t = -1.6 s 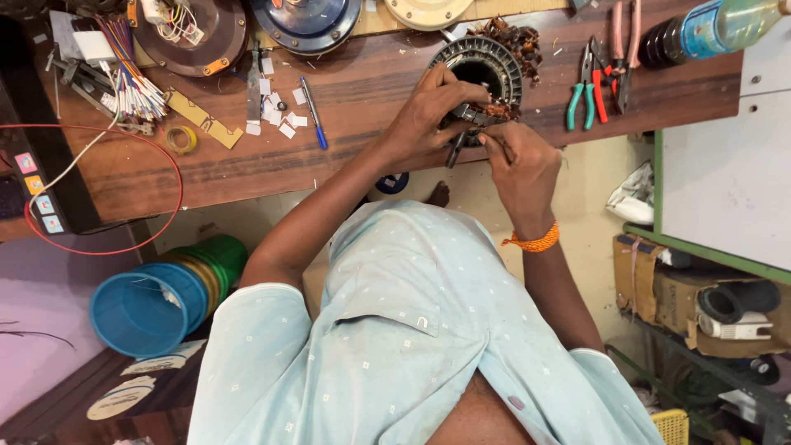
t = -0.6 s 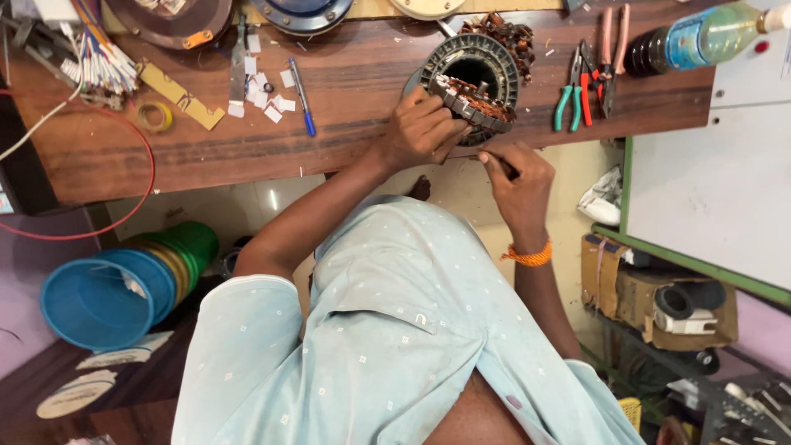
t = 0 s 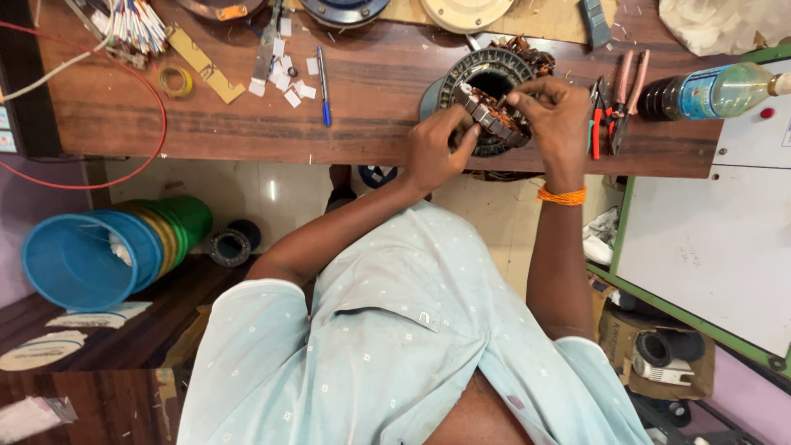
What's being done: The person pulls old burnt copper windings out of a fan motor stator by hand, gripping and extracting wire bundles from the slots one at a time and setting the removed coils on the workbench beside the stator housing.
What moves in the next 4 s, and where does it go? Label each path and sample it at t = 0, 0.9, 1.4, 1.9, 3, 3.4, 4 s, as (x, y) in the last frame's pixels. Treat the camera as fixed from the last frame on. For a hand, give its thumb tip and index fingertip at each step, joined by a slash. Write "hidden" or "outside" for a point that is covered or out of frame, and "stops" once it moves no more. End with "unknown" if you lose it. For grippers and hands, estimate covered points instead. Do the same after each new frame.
left hand: (478, 130)/(469, 125) (483, 135)/(501, 118) (483, 144)/(478, 137) (480, 129)/(469, 132) (472, 152)/(487, 142) (477, 132)/(468, 132) (491, 132)/(504, 98)
right hand: (509, 98)/(512, 93) (486, 156)/(490, 152) (494, 176)/(502, 172) (504, 93)/(508, 88) (477, 155)/(483, 154) (509, 129)/(515, 125) (528, 107)/(530, 102)

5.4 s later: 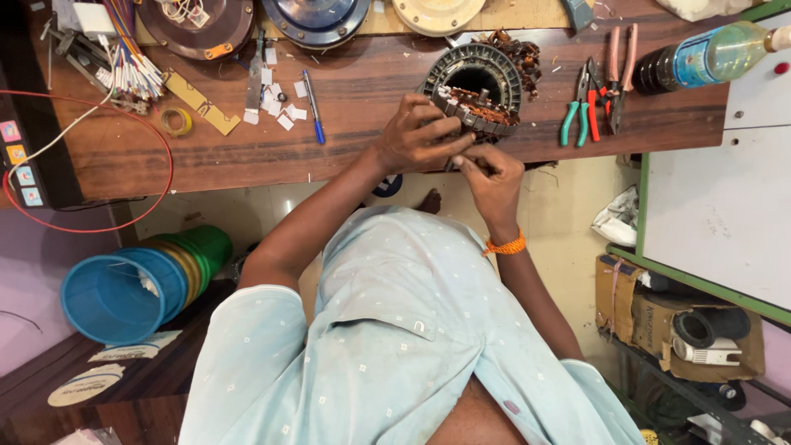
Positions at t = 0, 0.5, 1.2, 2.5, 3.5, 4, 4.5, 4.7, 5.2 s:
left hand: (463, 154)/(472, 138) (457, 123)/(448, 125) (468, 135)/(469, 117) (461, 116)/(473, 90) (457, 122)/(449, 125) (470, 137)/(488, 104) (462, 131)/(482, 110) (460, 127)/(480, 101) (457, 142)/(468, 125)
right hand: (458, 157)/(464, 156) (481, 91)/(486, 88) (494, 79)/(499, 76) (448, 132)/(451, 131) (483, 95)/(487, 86) (506, 102)/(509, 97) (471, 140)/(477, 139) (461, 141)/(464, 137) (451, 138)/(453, 130)

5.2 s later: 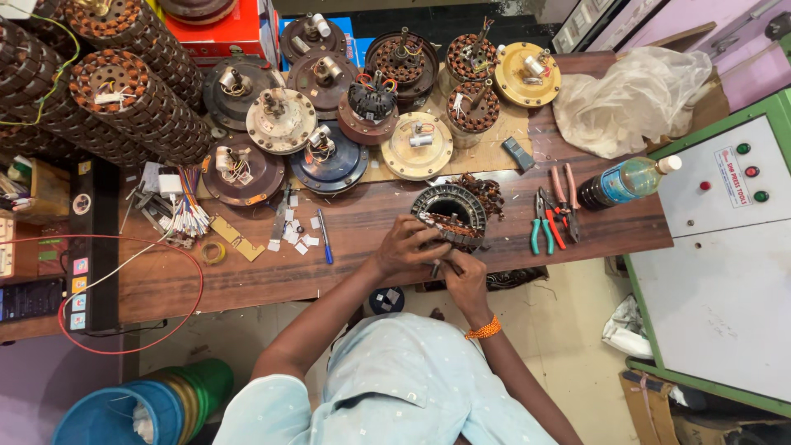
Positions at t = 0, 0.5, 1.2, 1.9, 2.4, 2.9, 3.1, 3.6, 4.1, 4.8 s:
left hand: (443, 260)/(450, 246) (447, 254)/(443, 252) (446, 247)/(438, 239) (449, 243)/(452, 211) (459, 248)/(460, 228) (440, 245)/(453, 225) (445, 263)/(456, 242) (449, 247)/(443, 245) (448, 237)/(438, 238) (444, 240)/(459, 218)
right hand: (439, 258)/(440, 251) (470, 255)/(471, 251) (459, 216)/(464, 213) (460, 255)/(466, 250) (469, 249)/(472, 246) (452, 254)/(451, 252) (445, 247)/(447, 249) (470, 249)/(470, 243) (452, 201)/(460, 194) (463, 241)/(468, 236)

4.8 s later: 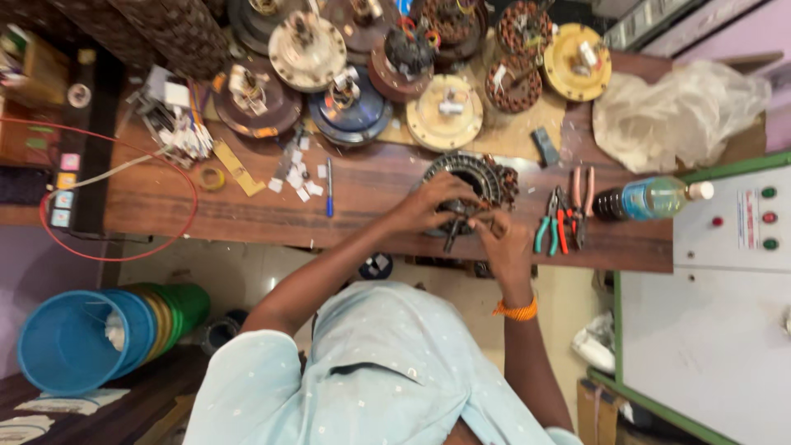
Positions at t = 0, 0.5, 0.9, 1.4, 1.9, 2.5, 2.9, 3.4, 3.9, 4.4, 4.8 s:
fan motor stator with copper windings: (466, 211) (467, 204) (458, 197) (459, 206) (466, 213) (467, 210) (461, 204) (463, 200) (470, 210) stops
left hand: (454, 218)/(476, 198) (451, 221)/(472, 218) (460, 223)/(449, 224) (457, 217)/(447, 221) (462, 222)/(476, 181) (454, 239)/(465, 230) (456, 218)/(446, 222) (458, 216)/(448, 220) (464, 220)/(476, 183) (463, 226)/(480, 217) (460, 223)/(448, 227)
right hand: (474, 222)/(479, 219) (461, 224)/(467, 224) (480, 250)/(490, 247) (471, 192)/(475, 191) (483, 216)/(487, 212) (461, 236)/(463, 234) (479, 219)/(484, 215) (467, 186)/(469, 182) (491, 208)/(494, 205) (464, 231)/(468, 231) (477, 250)/(482, 246)

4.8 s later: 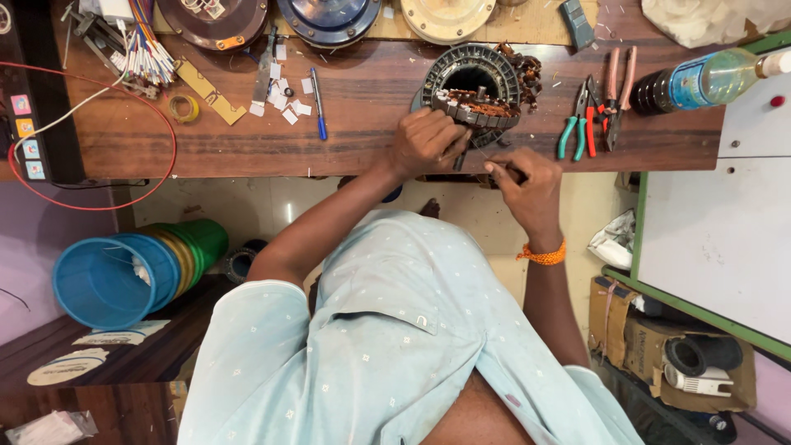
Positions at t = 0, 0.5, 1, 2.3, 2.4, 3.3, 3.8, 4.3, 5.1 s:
left hand: (467, 131)/(454, 137) (462, 125)/(452, 128) (466, 130)/(480, 84) (473, 134)/(470, 118) (476, 132)/(482, 98) (460, 137)/(462, 132) (462, 123)/(453, 126) (469, 128)/(482, 77) (466, 127)/(455, 128)
right hand: (489, 161)/(494, 157) (483, 86)/(487, 80) (472, 139)/(483, 134) (501, 90)/(506, 85) (508, 103)/(512, 101) (477, 158)/(481, 152) (474, 90)/(478, 84) (499, 122)/(505, 118) (486, 147)/(492, 140)

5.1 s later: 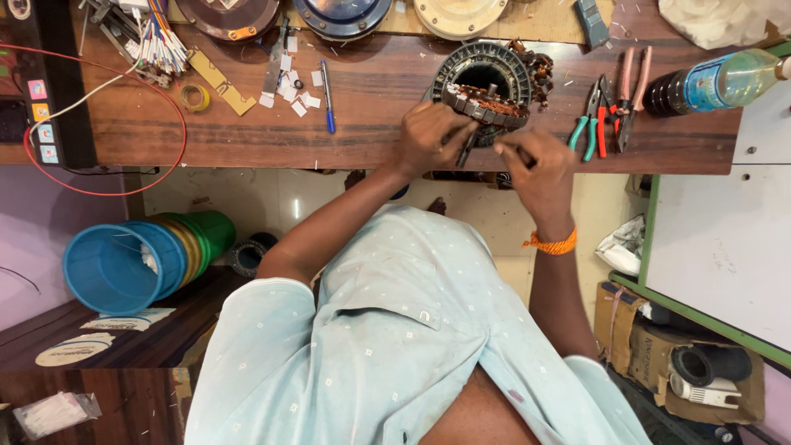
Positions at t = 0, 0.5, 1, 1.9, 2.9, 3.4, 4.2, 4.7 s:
left hand: (477, 124)/(466, 124) (476, 123)/(466, 115) (479, 130)/(497, 80) (486, 137)/(479, 131) (489, 132)/(502, 64) (494, 130)/(505, 103) (477, 130)/(470, 128) (485, 123)/(478, 127)
right hand: (497, 144)/(503, 138) (505, 80)/(511, 73) (500, 143)/(505, 139) (502, 136)/(509, 130) (504, 136)/(515, 131) (493, 145)/(498, 143) (494, 107)/(500, 98) (507, 90)/(511, 87)

